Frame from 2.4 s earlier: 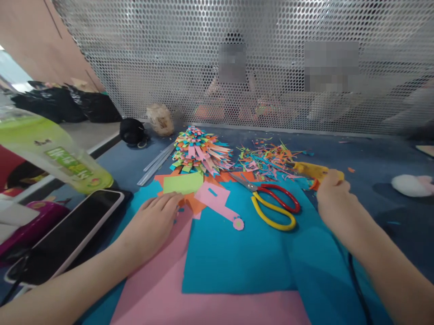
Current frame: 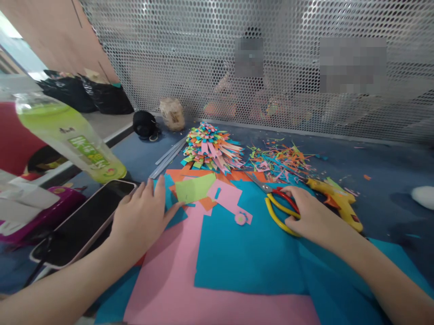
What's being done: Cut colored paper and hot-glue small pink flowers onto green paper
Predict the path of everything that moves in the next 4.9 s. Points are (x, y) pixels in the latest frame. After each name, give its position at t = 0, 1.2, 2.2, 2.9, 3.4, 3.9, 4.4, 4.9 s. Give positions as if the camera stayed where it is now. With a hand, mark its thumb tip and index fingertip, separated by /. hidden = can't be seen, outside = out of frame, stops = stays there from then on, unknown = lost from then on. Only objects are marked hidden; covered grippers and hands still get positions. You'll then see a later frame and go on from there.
red and yellow handled scissors: (277, 201) (265, 204) (295, 184) (296, 182) (295, 182) (293, 183) (294, 183) (296, 182)
left hand: (179, 200)/(164, 180) (204, 221)/(217, 209) (254, 167)/(260, 161) (262, 165)/(273, 161) (266, 172)/(270, 159) (259, 167)/(269, 164) (255, 164)/(259, 155) (267, 159)/(274, 150)
right hand: (293, 213)/(280, 192) (269, 213)/(272, 194) (290, 190)/(305, 180) (290, 187)/(307, 178) (289, 187)/(306, 178) (288, 187)/(304, 178) (289, 186)/(306, 178) (292, 186)/(309, 177)

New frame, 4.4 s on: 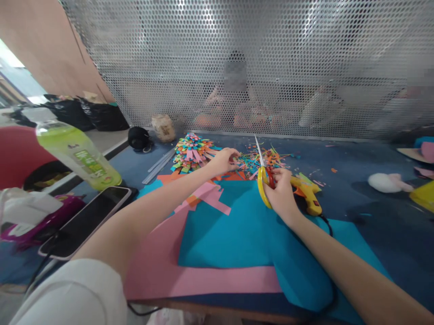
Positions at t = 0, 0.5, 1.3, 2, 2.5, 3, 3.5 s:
red and yellow handled scissors: (264, 178) (266, 176) (263, 177) (261, 177) (260, 180) (248, 192) (244, 198)
small round pink paper flower: (221, 182) (221, 182) (221, 182) (221, 182) (229, 196) (237, 212) (238, 210)
small green paper scrap: hidden hidden hidden (229, 166) (243, 207) (225, 205) (229, 209)
left hand: (235, 165)/(238, 157) (246, 160)/(252, 153) (238, 148)/(239, 146) (230, 165)/(231, 163) (237, 204)/(244, 204) (227, 204)/(220, 203) (227, 207)/(223, 207)
right hand: (259, 180)/(273, 172) (261, 179)/(275, 172) (258, 180)/(272, 172) (256, 180)/(270, 172) (254, 183)/(268, 174) (238, 204)/(253, 184) (232, 213)/(249, 189)

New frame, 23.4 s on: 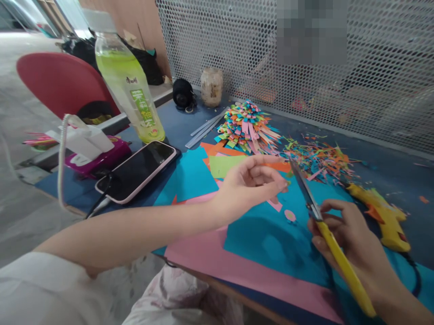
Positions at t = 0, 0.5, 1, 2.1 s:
red and yellow handled scissors: (321, 226) (319, 208) (315, 205) (312, 203)
left hand: (292, 183)/(280, 163) (295, 191)/(288, 176) (295, 207)/(291, 206) (290, 215)/(290, 213)
right hand: (306, 225)/(317, 212) (309, 210)/(327, 199) (310, 205)/(320, 196) (319, 209)/(322, 202)

